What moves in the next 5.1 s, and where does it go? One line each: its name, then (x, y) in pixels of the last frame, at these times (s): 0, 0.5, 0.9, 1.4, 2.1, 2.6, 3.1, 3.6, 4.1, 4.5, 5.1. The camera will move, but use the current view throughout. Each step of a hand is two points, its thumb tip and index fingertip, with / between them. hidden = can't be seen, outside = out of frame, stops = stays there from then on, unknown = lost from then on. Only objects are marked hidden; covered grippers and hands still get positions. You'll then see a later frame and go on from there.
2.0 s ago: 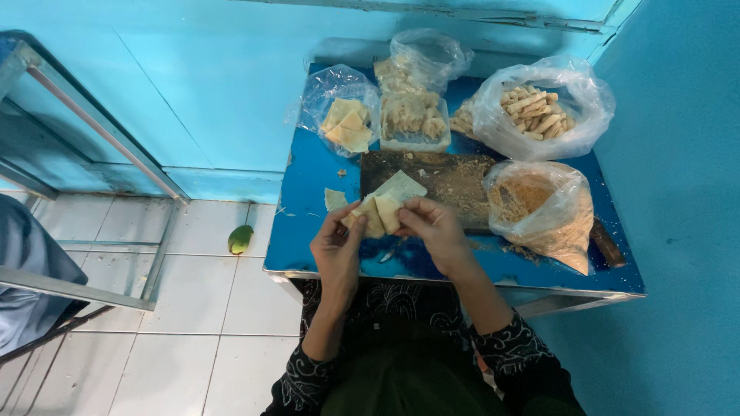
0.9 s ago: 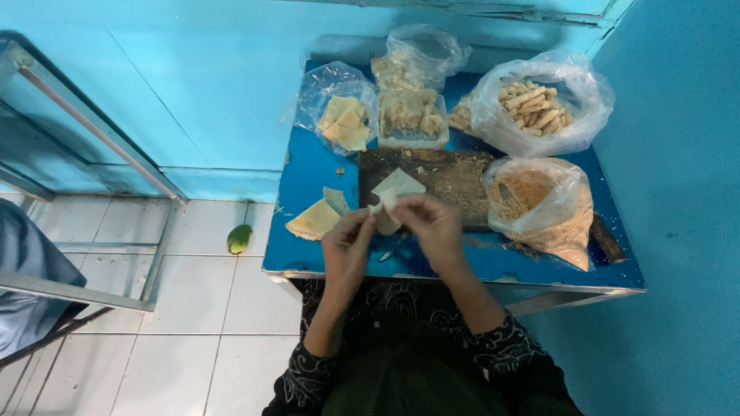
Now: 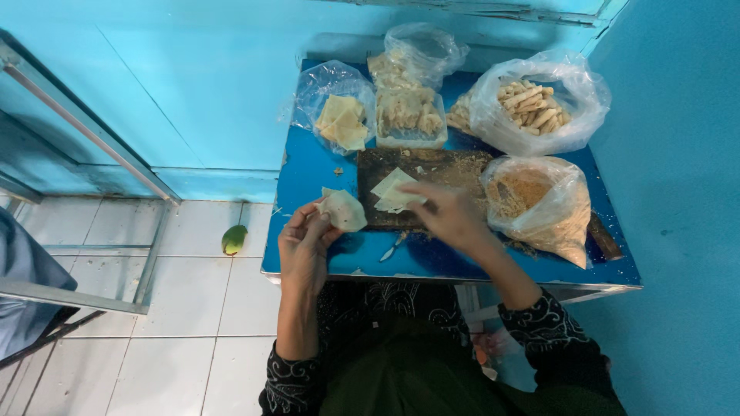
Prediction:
thin pale pastry wrapper: (343, 210) (396, 205) (400, 203) stops
left hand: (324, 216)/(325, 201) (381, 211)/(380, 200) (387, 217)/(388, 199) (387, 219)/(390, 199) (385, 220)/(388, 202) (383, 222)/(385, 203) (389, 223)/(390, 207) (386, 216)/(387, 194) (388, 221)/(389, 203) (389, 229)/(392, 215) (394, 221)/(396, 208)
right hand: (413, 208)/(405, 191) (410, 207)/(407, 183) (411, 205)/(410, 174) (427, 142)/(403, 112) (410, 144)/(395, 132) (411, 131)/(397, 125) (426, 131)/(413, 133) (421, 187)/(389, 183) (430, 154)/(392, 139) (441, 160)/(431, 151) (522, 203)/(515, 184)

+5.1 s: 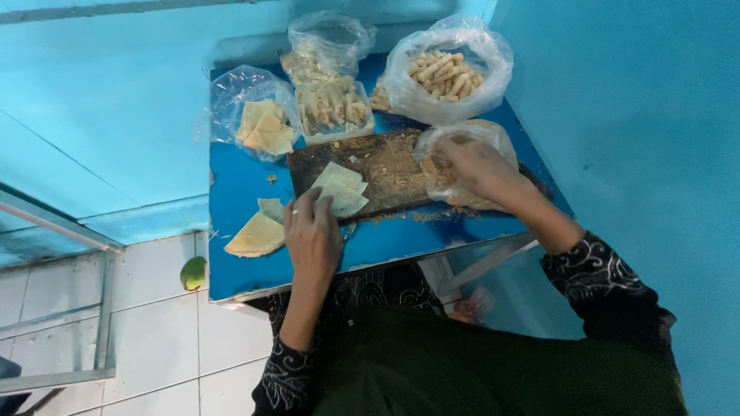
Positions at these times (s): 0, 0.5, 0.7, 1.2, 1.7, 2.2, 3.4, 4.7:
left hand: (327, 210)/(326, 196) (317, 209)/(309, 208) (319, 206)/(309, 208) (319, 202)/(310, 204) (323, 199)/(314, 202) (327, 198)/(318, 202) (319, 197)/(311, 199) (313, 203)/(308, 205)
right hand: (447, 165)/(436, 147) (457, 169)/(441, 147) (453, 165)/(443, 145) (462, 166)/(460, 142) (517, 161)/(521, 141) (508, 189)/(523, 166) (485, 176)/(467, 149) (326, 206)/(315, 193)

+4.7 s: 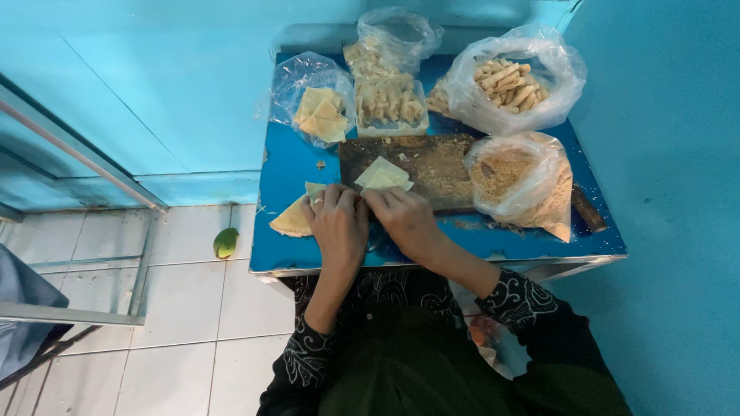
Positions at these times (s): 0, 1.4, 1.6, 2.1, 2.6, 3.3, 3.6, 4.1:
left hand: (362, 200)/(357, 200) (372, 202)/(366, 193) (368, 200)/(365, 199) (372, 197)/(369, 195) (375, 199)/(369, 195) (378, 191)/(376, 189) stops
right hand: (374, 205)/(366, 190) (398, 197)/(396, 187) (390, 202)/(383, 194) (386, 215)/(384, 198) (388, 195)/(387, 189) (393, 191)/(394, 185) (394, 189)/(391, 179) (391, 188)/(389, 179)

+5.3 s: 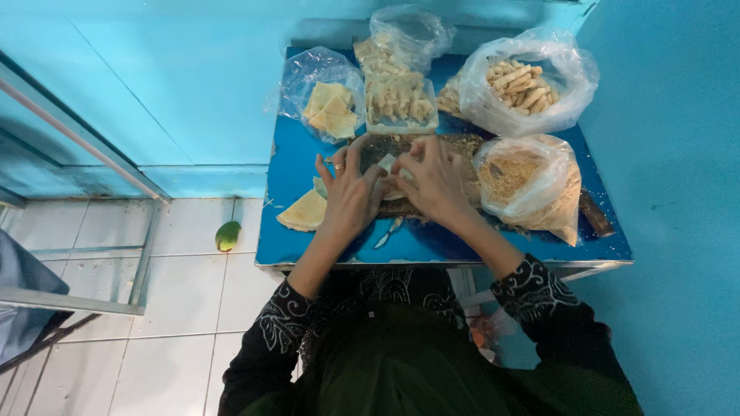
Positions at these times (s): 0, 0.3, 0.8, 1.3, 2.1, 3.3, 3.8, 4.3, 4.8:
thin pale pastry wrapper: (388, 172) (391, 171) (385, 167) (400, 150) hidden hidden hidden hidden hidden
left hand: (383, 190)/(382, 176) (383, 179)/(382, 176) (377, 175)/(372, 157) (382, 186)/(371, 175) (391, 192)/(378, 188) (385, 187)/(377, 187) (394, 183)/(391, 178) (391, 183)/(386, 181) (385, 195)/(382, 193)
right hand: (394, 180)/(398, 170) (399, 182)/(401, 174) (392, 159)/(395, 151) (404, 154)/(413, 147) (519, 168)/(515, 157) (402, 181)/(407, 167) (418, 178)/(426, 175) (405, 182)/(404, 174) (405, 198)/(407, 187)

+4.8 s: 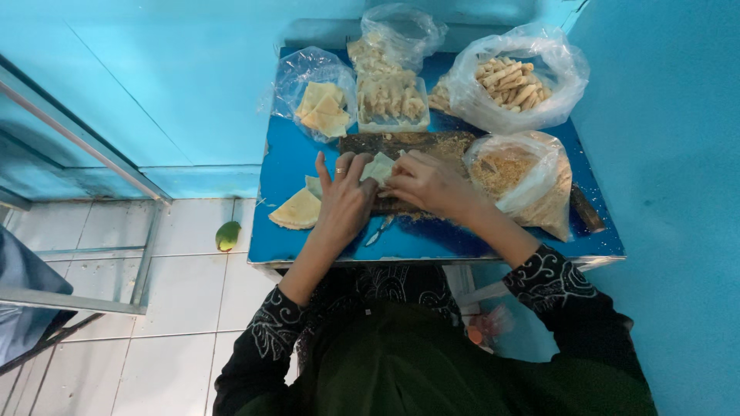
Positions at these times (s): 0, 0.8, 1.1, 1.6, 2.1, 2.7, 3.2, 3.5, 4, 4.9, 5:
thin pale pastry wrapper: (379, 174) (380, 168) (382, 166) (380, 163) (378, 166) (373, 164) (375, 161) (398, 141) hidden hidden hidden
thin pale pastry wrapper: (385, 169) (385, 169) (385, 169) (385, 169) (385, 169) (385, 169) (385, 169) (385, 169) (406, 176) (389, 186) (378, 187)
left hand: (373, 192)/(369, 191) (375, 185)/(376, 181) (378, 178)/(374, 172) (372, 174)/(369, 169) (370, 176)/(369, 173) (360, 172)/(360, 157) (359, 178)/(348, 171) (367, 179)/(363, 171) (403, 154)/(406, 149) (367, 183)/(364, 182) (363, 184)/(363, 182)
right hand: (392, 195)/(394, 184) (387, 175)/(390, 170) (388, 182)/(390, 176) (384, 174)/(381, 165) (383, 176)/(380, 164) (379, 161)/(384, 156) (368, 156)/(386, 148) (403, 144)/(408, 133) (543, 127)/(541, 110) (419, 173)/(425, 165) (385, 185)/(389, 178)

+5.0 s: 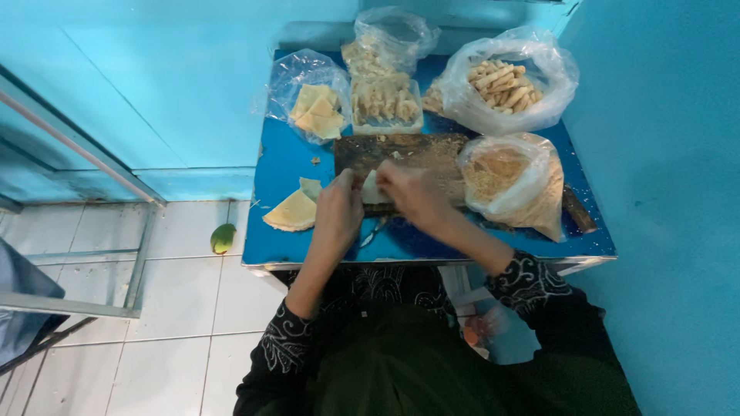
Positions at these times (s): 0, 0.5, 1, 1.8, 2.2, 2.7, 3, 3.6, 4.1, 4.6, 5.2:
left hand: (357, 186)/(356, 184) (361, 191)/(358, 181) (371, 193)/(367, 179) (370, 196)/(367, 195) (369, 198)/(367, 195) (371, 195)/(363, 188) (368, 201)/(361, 193) (369, 194)/(361, 191) (366, 194)/(363, 188) (354, 190)/(356, 174) (295, 201)/(290, 198)
right hand: (379, 186)/(383, 180) (398, 190)/(409, 178) (396, 184)/(400, 179) (389, 190)/(388, 183) (387, 209)/(390, 190) (381, 193)/(389, 182) (379, 191)/(386, 183) (384, 196)/(390, 189) (381, 193)/(384, 186) (374, 173)/(379, 169) (369, 171)/(378, 168)

